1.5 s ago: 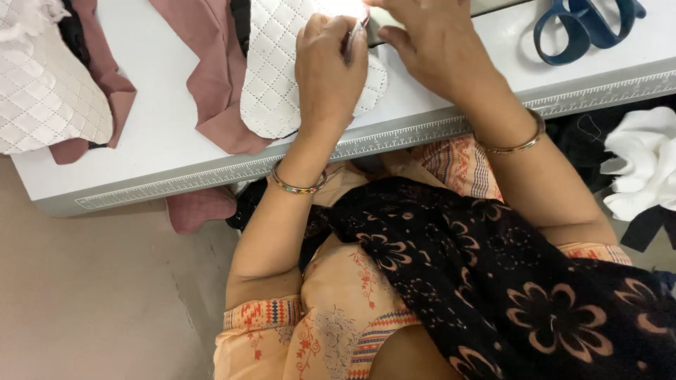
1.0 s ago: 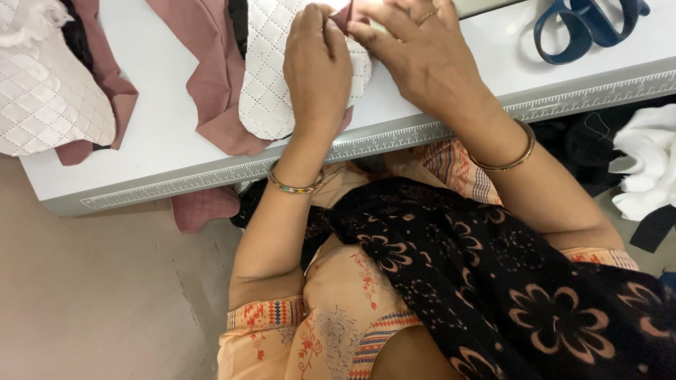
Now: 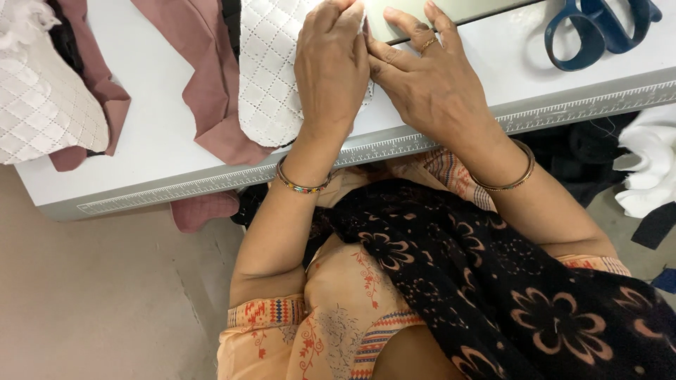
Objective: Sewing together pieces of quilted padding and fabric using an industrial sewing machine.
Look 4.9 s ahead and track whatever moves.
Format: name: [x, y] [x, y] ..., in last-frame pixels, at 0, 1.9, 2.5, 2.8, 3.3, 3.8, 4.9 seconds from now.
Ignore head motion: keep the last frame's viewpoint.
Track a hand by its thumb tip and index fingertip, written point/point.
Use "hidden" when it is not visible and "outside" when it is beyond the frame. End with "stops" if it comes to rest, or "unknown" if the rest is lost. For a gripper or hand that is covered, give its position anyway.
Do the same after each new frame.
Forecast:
white quilted padding piece: [275, 69] [266, 52] [253, 50] [244, 51] [242, 53] [246, 59] [279, 32]
dusty pink fabric piece: [213, 93] [198, 66] [195, 62] [193, 64] [188, 67] [196, 68] [183, 61]
left hand: [360, 28]/[357, 4] [355, 16]/[358, 14] [332, 12]/outside [333, 13]/outside [317, 21]/[319, 3] [344, 14]/outside [372, 87]/[376, 19]
right hand: [391, 72]/[372, 61] [394, 19]/outside [382, 43]/[374, 29] [358, 78]/[356, 62] [352, 80]/[353, 67] [371, 93]/[367, 74] [417, 99]/[378, 92]

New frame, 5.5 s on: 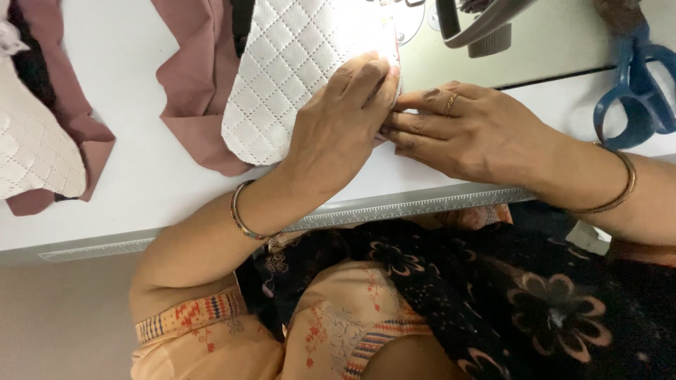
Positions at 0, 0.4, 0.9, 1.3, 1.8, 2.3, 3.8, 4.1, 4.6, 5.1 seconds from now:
white quilted padding piece: [294, 69] [292, 57] [289, 44] [286, 45] [285, 46] [275, 42] [255, 39] [266, 48] [247, 51] [275, 40]
dusty pink fabric piece: [194, 95] [200, 81] [196, 61] [193, 63] [193, 63] [189, 57] [195, 60] [196, 65] [205, 63] [195, 57]
left hand: [378, 123]/[397, 66] [383, 103]/[403, 44] [373, 73]/[381, 51] [371, 73]/[387, 52] [374, 76]/[393, 44] [370, 65]/[392, 32] [371, 97]/[355, 75] [367, 108]/[363, 106] [368, 44]/[334, 15] [356, 97]/[359, 76]
right hand: [419, 143]/[391, 134] [413, 130]/[394, 114] [408, 116]/[396, 95] [418, 120]/[397, 111] [417, 122]/[398, 113] [403, 122]/[396, 106] [398, 116]/[390, 89] [398, 116]/[387, 100] [405, 128]/[395, 101] [405, 128]/[395, 110]

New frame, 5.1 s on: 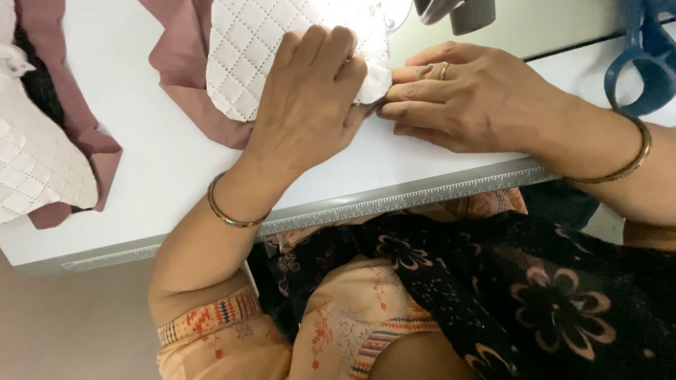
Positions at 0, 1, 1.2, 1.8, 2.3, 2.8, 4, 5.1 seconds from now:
white quilted padding piece: [262, 47] [269, 45] [266, 46] [258, 43] [257, 41] [257, 40] [236, 41] [264, 40]
left hand: [349, 98]/[349, 77] [362, 91]/[375, 62] [363, 87]/[377, 61] [361, 81]/[374, 49] [363, 70]/[374, 53] [359, 74]/[379, 49] [362, 88]/[328, 57] [352, 89]/[353, 85]
right hand: [400, 127]/[389, 109] [403, 136]/[386, 118] [403, 137]/[388, 117] [400, 130]/[384, 107] [403, 124]/[391, 103] [408, 123]/[389, 104] [397, 102]/[387, 77] [396, 103]/[378, 69]

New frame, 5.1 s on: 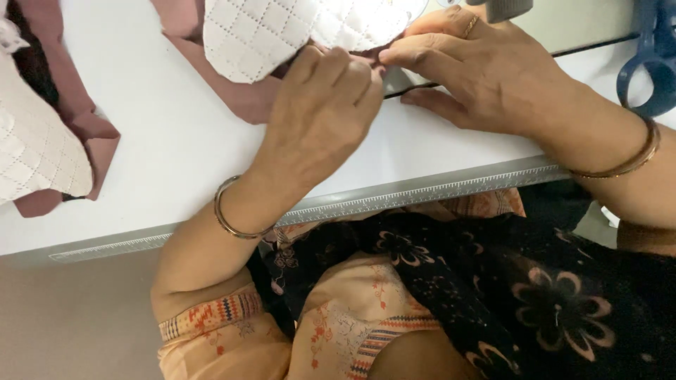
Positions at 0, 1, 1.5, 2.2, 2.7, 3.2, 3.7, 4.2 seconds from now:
white quilted padding piece: [275, 30] [253, 33] [258, 30] [257, 36] [249, 34] [247, 34] [236, 32] [241, 35]
left hand: [363, 83]/[365, 79] [364, 64]/[369, 38] [374, 69]/[380, 44] [369, 64]/[378, 44] [367, 60]/[373, 39] [368, 58]/[372, 27] [349, 51]/[360, 21] [365, 52]/[366, 25]
right hand: [407, 98]/[390, 63] [406, 103]/[391, 75] [409, 104]/[396, 76] [410, 104]/[393, 79] [406, 105]/[383, 75] [402, 109]/[377, 70] stops

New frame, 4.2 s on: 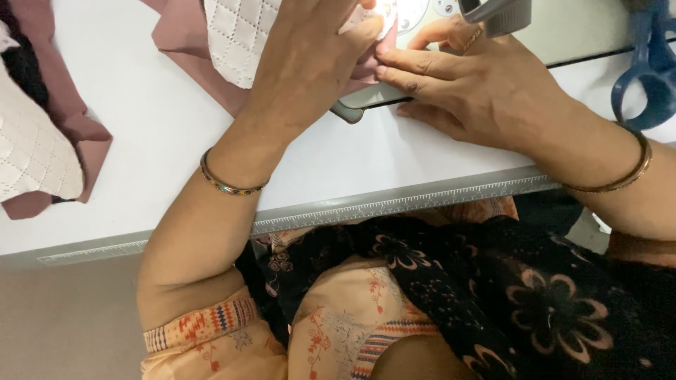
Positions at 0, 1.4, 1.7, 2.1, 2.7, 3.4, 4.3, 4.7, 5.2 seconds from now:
dusty pink fabric piece: [186, 51] [192, 53] [197, 49] [204, 53] [201, 51] [200, 59] [208, 59] stops
left hand: [365, 54]/[367, 28] [368, 52]/[371, 12] [374, 59]/[361, 20] [371, 40]/[364, 14] [366, 63]/[379, 38] [360, 60]/[363, 42] [353, 45]/[349, 31] [377, 67]/[372, 41] [374, 65]/[373, 42]
right hand: [400, 112]/[380, 71] [404, 113]/[386, 61] [401, 115]/[382, 64] [404, 116]/[387, 63] [406, 115]/[385, 70] [402, 118]/[380, 74] [405, 118]/[384, 68] [405, 118]/[389, 82] [405, 118]/[387, 80]

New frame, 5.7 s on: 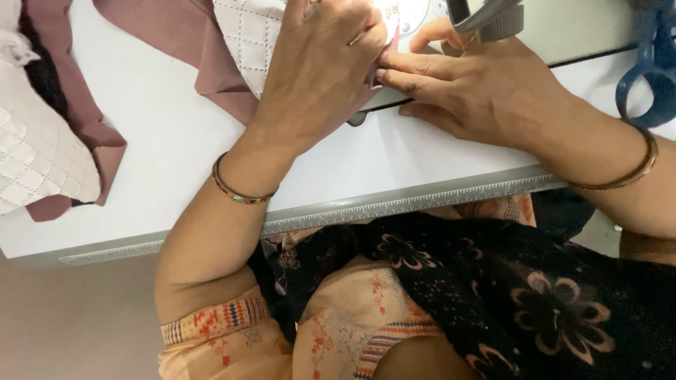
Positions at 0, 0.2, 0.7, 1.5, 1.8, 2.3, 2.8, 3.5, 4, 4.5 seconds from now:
white quilted padding piece: [248, 34] [246, 35] [248, 39] [239, 40] [263, 35] [268, 28] [273, 30] [279, 34] [273, 36] [272, 36]
dusty pink fabric piece: [213, 59] [212, 61] [210, 62] [202, 61] [202, 65] [204, 98] [209, 112] [216, 117] [211, 119] [210, 118]
left hand: [373, 71]/[375, 42] [369, 66]/[374, 43] [368, 65]/[373, 32] [352, 54]/[342, 45] [369, 80]/[373, 46] [375, 48]/[368, 30] [371, 60]/[370, 41] [387, 59]/[388, 48] [376, 85]/[383, 42] [372, 75]/[377, 46]
right hand: [406, 113]/[384, 76] [404, 114]/[382, 76] [403, 115]/[383, 75] [403, 118]/[384, 76] [407, 115]/[386, 78] [403, 117]/[386, 83] [407, 118]/[389, 88] [405, 118]/[387, 90] [403, 118]/[395, 96] [403, 117]/[387, 87]

